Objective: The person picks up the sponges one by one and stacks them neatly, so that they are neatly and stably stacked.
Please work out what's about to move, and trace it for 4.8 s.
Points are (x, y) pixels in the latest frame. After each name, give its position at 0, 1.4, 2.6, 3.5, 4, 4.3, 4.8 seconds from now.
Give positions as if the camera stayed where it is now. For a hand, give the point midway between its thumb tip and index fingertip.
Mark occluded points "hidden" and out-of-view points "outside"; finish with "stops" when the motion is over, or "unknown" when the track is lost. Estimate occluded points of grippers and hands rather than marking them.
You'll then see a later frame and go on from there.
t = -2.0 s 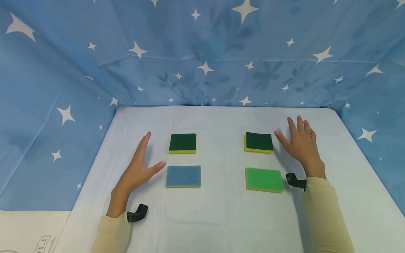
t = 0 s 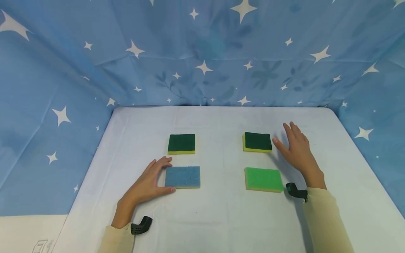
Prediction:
light green sponge: (263, 179) (263, 179) (262, 177) (233, 166) (206, 170) (195, 172) (183, 175)
right hand: (283, 132) (275, 166) (271, 179) (242, 167) (215, 171) (203, 173) (192, 175)

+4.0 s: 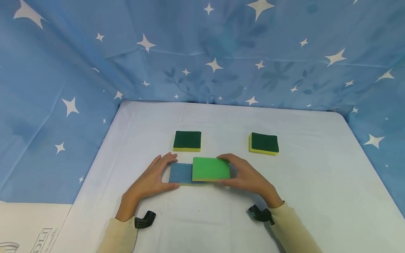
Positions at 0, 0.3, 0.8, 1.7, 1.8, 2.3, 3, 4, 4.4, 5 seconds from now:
light green sponge: (211, 169) (201, 170) (188, 172) stops
right hand: (221, 171) (209, 172) (198, 173) (197, 173) (197, 173) (196, 174) (212, 155) (240, 138) (248, 135) (264, 133)

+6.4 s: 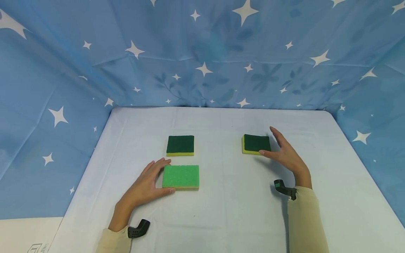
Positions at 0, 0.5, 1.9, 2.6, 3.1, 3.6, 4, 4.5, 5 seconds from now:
dark green and yellow sponge: (256, 144) (257, 145) (256, 143) (247, 142) (239, 141) (228, 143) (221, 144) (210, 150) (197, 160)
right hand: (269, 139) (268, 143) (265, 143) (256, 141) (249, 141) (238, 143) (231, 145) (220, 150) (207, 160)

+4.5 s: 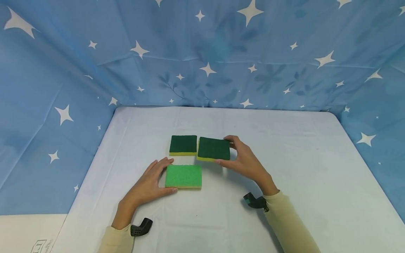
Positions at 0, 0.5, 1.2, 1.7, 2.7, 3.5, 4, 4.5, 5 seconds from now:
dark green and yellow sponge: (213, 150) (200, 159) (185, 173) stops
right hand: (223, 151) (210, 160) (195, 173) stops

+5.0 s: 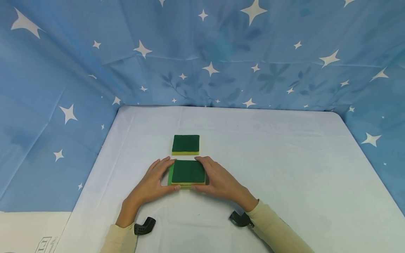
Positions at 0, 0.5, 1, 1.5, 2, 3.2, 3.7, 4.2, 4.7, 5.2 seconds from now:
right hand: (196, 173) (198, 168) (205, 153) (204, 145) (202, 143) stops

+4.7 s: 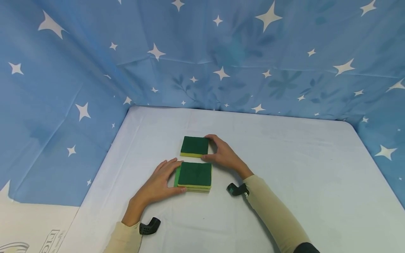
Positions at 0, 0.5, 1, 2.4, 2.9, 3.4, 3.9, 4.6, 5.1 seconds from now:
dark green and yellow sponge: (194, 147) (195, 147) (198, 145) (202, 143) (201, 147) (200, 153) (199, 159) (197, 168) (196, 171)
right hand: (206, 147) (207, 147) (209, 146) (215, 145) (215, 149) (214, 155) (213, 161) (212, 169) (210, 171)

